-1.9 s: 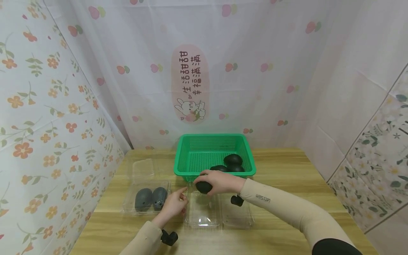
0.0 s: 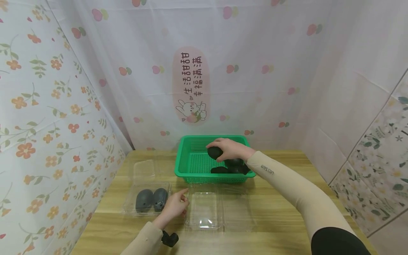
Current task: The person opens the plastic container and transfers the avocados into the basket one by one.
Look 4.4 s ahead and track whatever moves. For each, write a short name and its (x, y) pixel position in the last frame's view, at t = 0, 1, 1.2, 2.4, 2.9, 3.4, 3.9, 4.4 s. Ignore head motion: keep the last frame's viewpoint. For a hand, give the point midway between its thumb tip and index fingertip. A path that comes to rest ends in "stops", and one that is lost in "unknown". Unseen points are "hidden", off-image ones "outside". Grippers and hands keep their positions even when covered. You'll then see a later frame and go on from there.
dark avocado: (215, 152) (218, 148) (219, 149) (219, 157) (220, 158) (220, 156) (222, 159) (222, 160)
right hand: (213, 155) (217, 150) (218, 150) (219, 158) (220, 159) stops

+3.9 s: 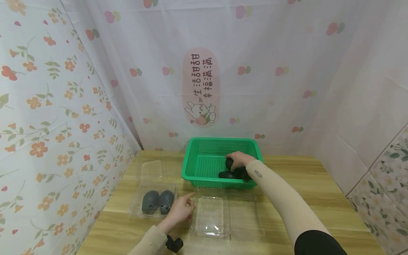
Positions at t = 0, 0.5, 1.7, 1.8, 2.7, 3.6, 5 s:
left hand: (197, 200) (197, 200) (197, 199) (197, 199) (197, 200) (198, 201) (163, 193)
right hand: (230, 164) (231, 164) (235, 165) (235, 164) (236, 184) (231, 204) (233, 212)

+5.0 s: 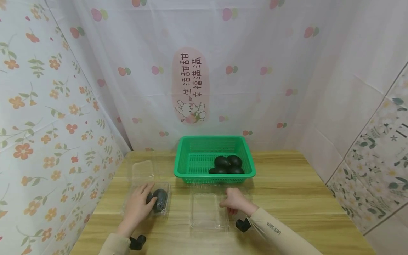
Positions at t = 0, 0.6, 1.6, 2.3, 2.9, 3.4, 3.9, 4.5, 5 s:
clear plastic clamshell container: (226, 211) (232, 208) (260, 208) (290, 202) (295, 187) (291, 179) (285, 174) stops
right hand: (226, 205) (234, 201) (263, 198) (291, 191) (298, 178) (295, 171) (288, 166) stops

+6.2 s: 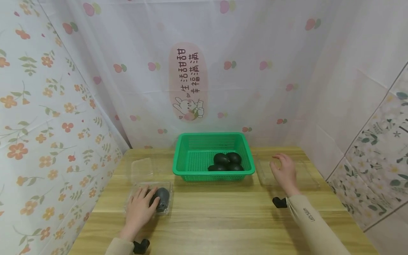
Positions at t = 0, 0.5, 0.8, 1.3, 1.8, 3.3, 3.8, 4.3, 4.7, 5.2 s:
clear plastic clamshell container: (150, 199) (156, 200) (159, 201) (161, 202) (164, 203) (176, 204) (190, 204) (200, 204) (208, 204) (215, 204)
dark avocado: hidden hidden hidden hidden hidden (168, 205) (181, 205) (193, 205) (202, 204) (208, 204)
dark avocado: (163, 198) (169, 200) (171, 201) (175, 202) (177, 204) (184, 208) (198, 208) (211, 208) (219, 208) (226, 207)
left hand: (159, 193) (167, 195) (169, 195) (173, 197) (174, 198) (171, 208) (183, 209) (195, 212) (204, 212) (213, 212)
right hand: (275, 160) (241, 169) (219, 183) (181, 207) (172, 204) (178, 210) (191, 210) (205, 210) (215, 210) (222, 210)

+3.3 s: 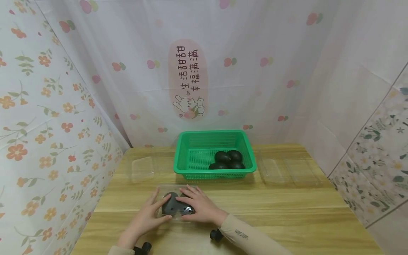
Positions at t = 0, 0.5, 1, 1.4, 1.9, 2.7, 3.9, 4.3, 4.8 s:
clear plastic clamshell container: (177, 203) (191, 203) (202, 203) (210, 202) (216, 202) stops
dark avocado: (170, 204) (182, 204) (195, 203) (203, 203) (210, 203) stops
dark avocado: (186, 207) (199, 207) (212, 206) (221, 206) (227, 205) hidden hidden hidden hidden
left hand: (173, 207) (185, 208) (196, 211) (206, 211) (214, 210) (206, 204) stops
right hand: (179, 209) (193, 209) (206, 209) (216, 209) (224, 208) (211, 211) (211, 210) (211, 208) (212, 204)

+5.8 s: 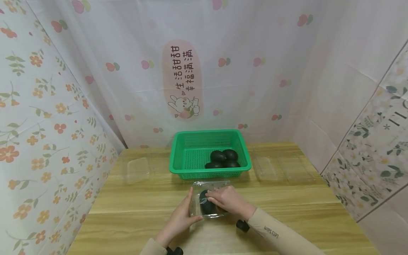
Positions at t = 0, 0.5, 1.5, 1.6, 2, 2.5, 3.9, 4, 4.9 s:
dark avocado: (207, 202) (206, 202) (206, 204) (205, 203) (204, 204) (201, 204) (197, 199) stops
dark avocado: hidden hidden (222, 206) (222, 207) (220, 211) (215, 217) (198, 217) stops
left hand: (199, 203) (198, 203) (198, 204) (198, 204) (195, 201) (194, 198) (195, 191) (195, 191) (189, 189)
right hand: (208, 199) (207, 199) (206, 193) (206, 191) (208, 183) (219, 179) (244, 188) (246, 190) (251, 196)

